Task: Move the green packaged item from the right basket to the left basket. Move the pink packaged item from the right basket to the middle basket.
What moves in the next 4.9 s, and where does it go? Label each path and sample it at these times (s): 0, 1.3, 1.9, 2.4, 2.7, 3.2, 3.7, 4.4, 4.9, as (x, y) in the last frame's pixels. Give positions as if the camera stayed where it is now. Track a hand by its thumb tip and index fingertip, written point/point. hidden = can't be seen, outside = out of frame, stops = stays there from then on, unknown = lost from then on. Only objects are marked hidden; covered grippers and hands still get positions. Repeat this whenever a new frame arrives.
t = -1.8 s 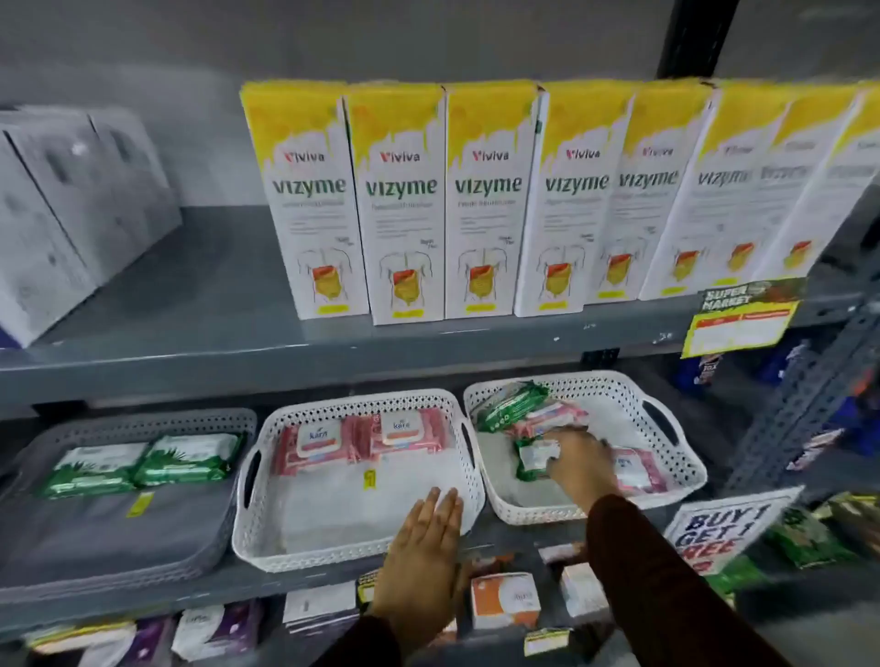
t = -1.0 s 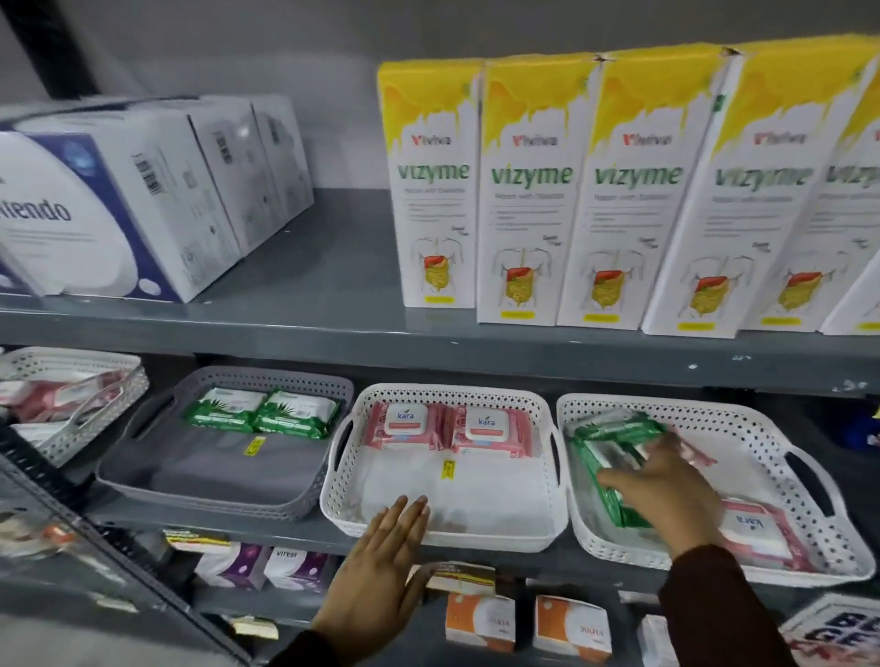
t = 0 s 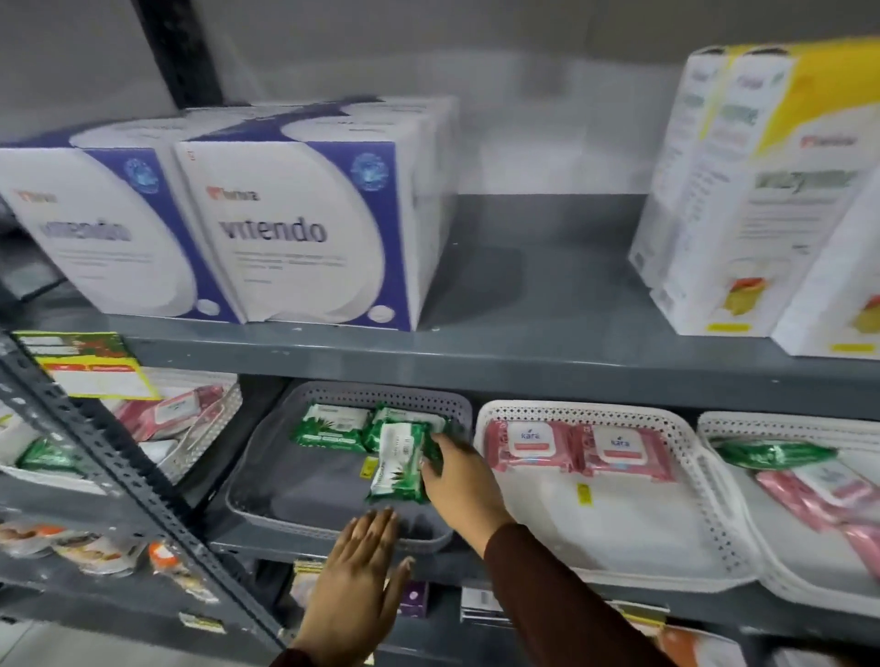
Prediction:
green wipes pack: (773, 452) (751, 426) (343, 442) (330, 461) stops
pink Kara wipes pack: (821, 492) (821, 492) (821, 492) (821, 492) (829, 478) (810, 480) (660, 498) (696, 518) (696, 518)
pink Kara wipes pack: (866, 545) (866, 545) (866, 545) (866, 545) (866, 545) (866, 545) (866, 545) (776, 538) (596, 450)
left hand: (409, 560)/(392, 527) (509, 571)/(477, 514) (318, 553)/(306, 510) (464, 547)/(448, 503) (647, 597)/(623, 544) (671, 583)/(637, 544) (678, 595)/(640, 544) (675, 596)/(643, 541) (583, 580)/(548, 522)
right hand: (427, 459)/(433, 442) (740, 426)/(732, 437) (341, 475)/(347, 462) (498, 460)/(493, 431) (787, 484)/(785, 478) (817, 491)/(852, 462) (678, 523)/(656, 476) (828, 551)/(877, 532) (633, 495)/(652, 457)

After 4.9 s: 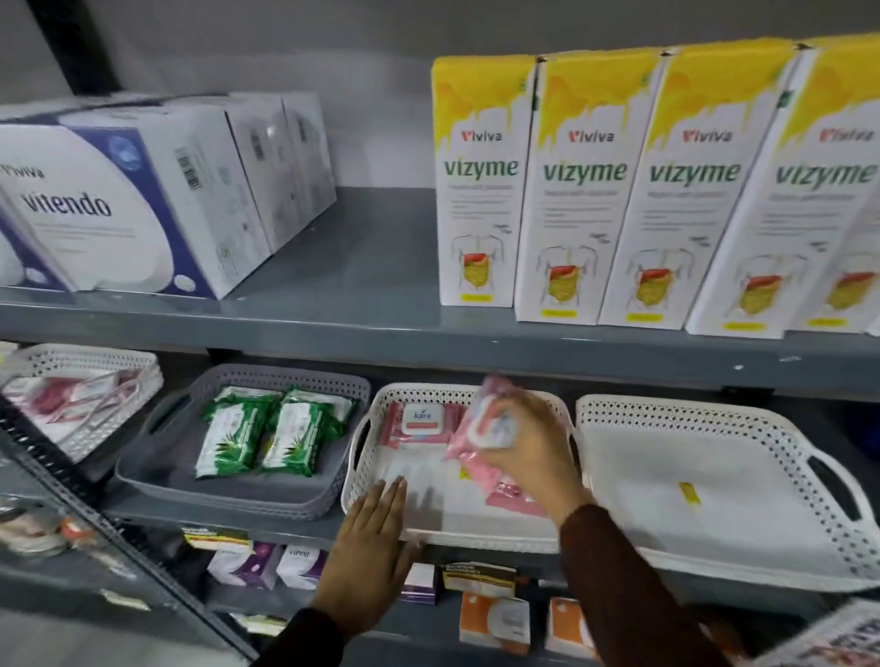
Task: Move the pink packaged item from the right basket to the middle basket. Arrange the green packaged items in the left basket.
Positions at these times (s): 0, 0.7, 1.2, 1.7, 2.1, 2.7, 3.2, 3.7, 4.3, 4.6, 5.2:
green wipes pack: (294, 437) (294, 437) (294, 437) (294, 437) (294, 437) (294, 437) (294, 437) (294, 437) (283, 464) (282, 467) (281, 444)
green wipes pack: (231, 437) (231, 437) (231, 437) (231, 437) (231, 437) (231, 437) (231, 437) (236, 432) (244, 434) (244, 462) (233, 446)
pink Kara wipes pack: (514, 490) (511, 458) (516, 468) (514, 469) (515, 473) (501, 480) (494, 470) stops
pink Kara wipes pack: (484, 429) (440, 439) (430, 472) (435, 488) (433, 484) (425, 484) (428, 469) stops
left hand: (418, 536)/(404, 488) (453, 465)/(424, 424) (435, 491)/(423, 439) (415, 461)/(418, 443) (445, 502)/(424, 455) (422, 485)/(419, 459) (425, 476)/(431, 442) (201, 449)/(223, 422) (241, 450)/(209, 406) (188, 465)/(238, 425) (228, 467)/(241, 411)
right hand: (470, 460)/(488, 426) (481, 461)/(536, 446) (489, 481)/(522, 448) (488, 471)/(539, 441) (492, 481)/(531, 454) (491, 498)/(491, 457) (486, 483)/(492, 445) (323, 446)/(297, 423) (251, 488)/(291, 435) (274, 487)/(284, 429) (245, 459)/(271, 413)

